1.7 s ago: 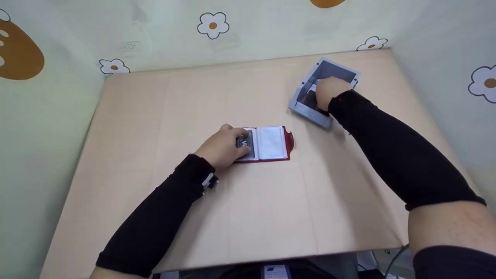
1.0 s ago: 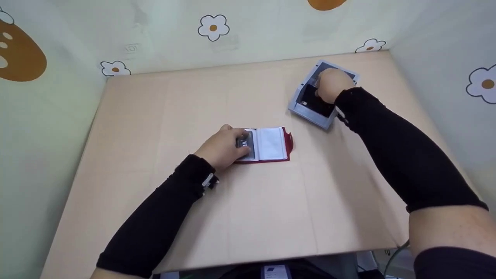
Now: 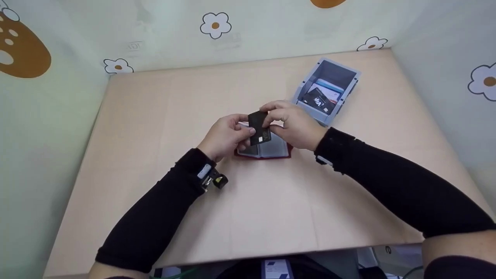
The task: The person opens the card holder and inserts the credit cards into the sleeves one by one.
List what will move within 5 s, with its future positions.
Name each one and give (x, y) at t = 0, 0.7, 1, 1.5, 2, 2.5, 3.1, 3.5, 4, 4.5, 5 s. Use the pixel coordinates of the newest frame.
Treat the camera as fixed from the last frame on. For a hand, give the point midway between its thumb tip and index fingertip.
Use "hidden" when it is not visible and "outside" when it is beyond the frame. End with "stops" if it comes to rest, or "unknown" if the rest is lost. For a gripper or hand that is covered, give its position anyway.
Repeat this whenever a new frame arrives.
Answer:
plain black credit card: (260, 128) (250, 137) (249, 140) (251, 141) (254, 140) (248, 141) (247, 140) (245, 140) (246, 140) (242, 132) (238, 108)
left hand: (252, 129) (241, 131) (240, 132) (242, 132) (246, 131) (242, 133) (238, 133) (237, 132) (237, 132) (232, 126) (231, 114)
right hand: (263, 129) (271, 141) (271, 143) unknown

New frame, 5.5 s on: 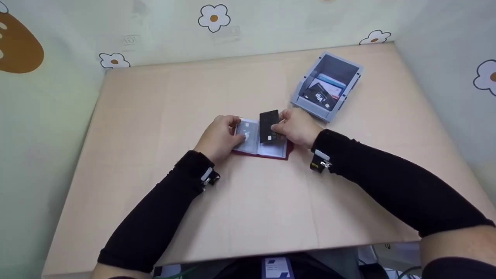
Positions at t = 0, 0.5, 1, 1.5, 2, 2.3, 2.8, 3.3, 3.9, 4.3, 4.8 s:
plain black credit card: (269, 126) (265, 134) (269, 139) (265, 141) (257, 137) (255, 138) (249, 139) stops
left hand: (239, 131) (238, 139) (238, 140) (242, 146) (242, 146) (242, 147) (245, 147) (248, 148) (247, 146) (248, 146) (257, 149)
right hand: (270, 131) (267, 137) (271, 139) (269, 145) (262, 138) (262, 141) (259, 150) (259, 147) (276, 146) stops

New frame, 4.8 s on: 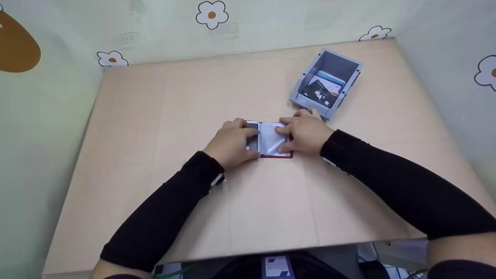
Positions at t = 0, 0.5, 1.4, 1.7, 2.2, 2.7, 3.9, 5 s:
black VIP credit card: (319, 94) (319, 94) (319, 94) (319, 94) (316, 92) (314, 90) (320, 73) (269, 136)
left hand: (256, 147) (259, 148) (262, 137) (253, 140) (242, 141) (237, 143) (237, 130) (240, 134)
right hand: (272, 142) (273, 135) (269, 129) (275, 118) (302, 90) (321, 99) (323, 67) (268, 131)

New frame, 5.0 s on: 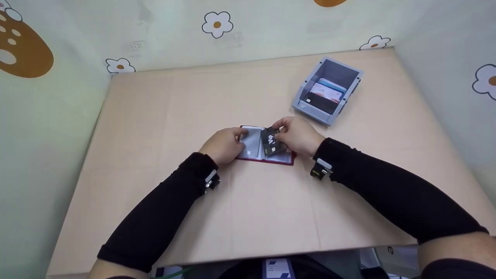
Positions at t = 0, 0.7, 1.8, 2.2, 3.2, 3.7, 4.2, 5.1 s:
red card holder with clear sleeves: (263, 145) (262, 146) (263, 147) (263, 147) (263, 143) (265, 145) (266, 142) (276, 141)
black VIP credit card: (271, 141) (268, 140) (259, 141) (254, 141) stops
left hand: (243, 139) (243, 140) (243, 140) (243, 139) (245, 141) (247, 146) (249, 147) (276, 151)
right hand: (270, 137) (268, 138) (264, 136) (261, 139) (255, 146) (288, 114) (321, 102) (318, 98)

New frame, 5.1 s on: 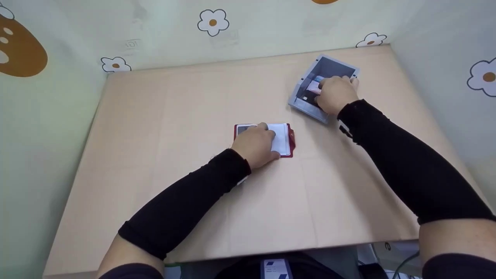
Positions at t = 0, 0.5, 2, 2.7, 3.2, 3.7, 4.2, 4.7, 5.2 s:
red card holder with clear sleeves: (273, 139) (275, 138) (265, 141) (263, 140) stops
plain black credit card: (310, 98) (310, 97) (308, 96) (311, 92) (309, 82) (271, 137) (266, 138) (256, 137) (253, 139)
left hand: (272, 149) (271, 146) (253, 141) (240, 136) (240, 142) (240, 142) (240, 142) (241, 142) (245, 142)
right hand: (314, 95) (310, 97) (317, 100) (316, 91) (306, 77) (266, 129) (261, 130) (258, 131) (257, 135)

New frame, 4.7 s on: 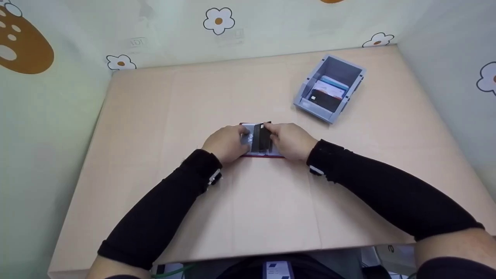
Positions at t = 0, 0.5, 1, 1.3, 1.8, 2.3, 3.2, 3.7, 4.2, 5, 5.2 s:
red card holder with clear sleeves: (263, 143) (265, 143) (266, 142) (265, 141) (266, 136) (266, 137) (268, 140) (270, 139) (273, 139) (277, 138) (277, 138)
left hand: (246, 142) (249, 142) (248, 142) (247, 141) (247, 141) (251, 141) (250, 145) (259, 146) (267, 147) (275, 147) (275, 148)
right hand: (263, 131) (261, 135) (262, 135) (259, 137) (257, 143) (256, 146) (307, 107) (316, 99) (320, 98) (324, 100) (324, 100)

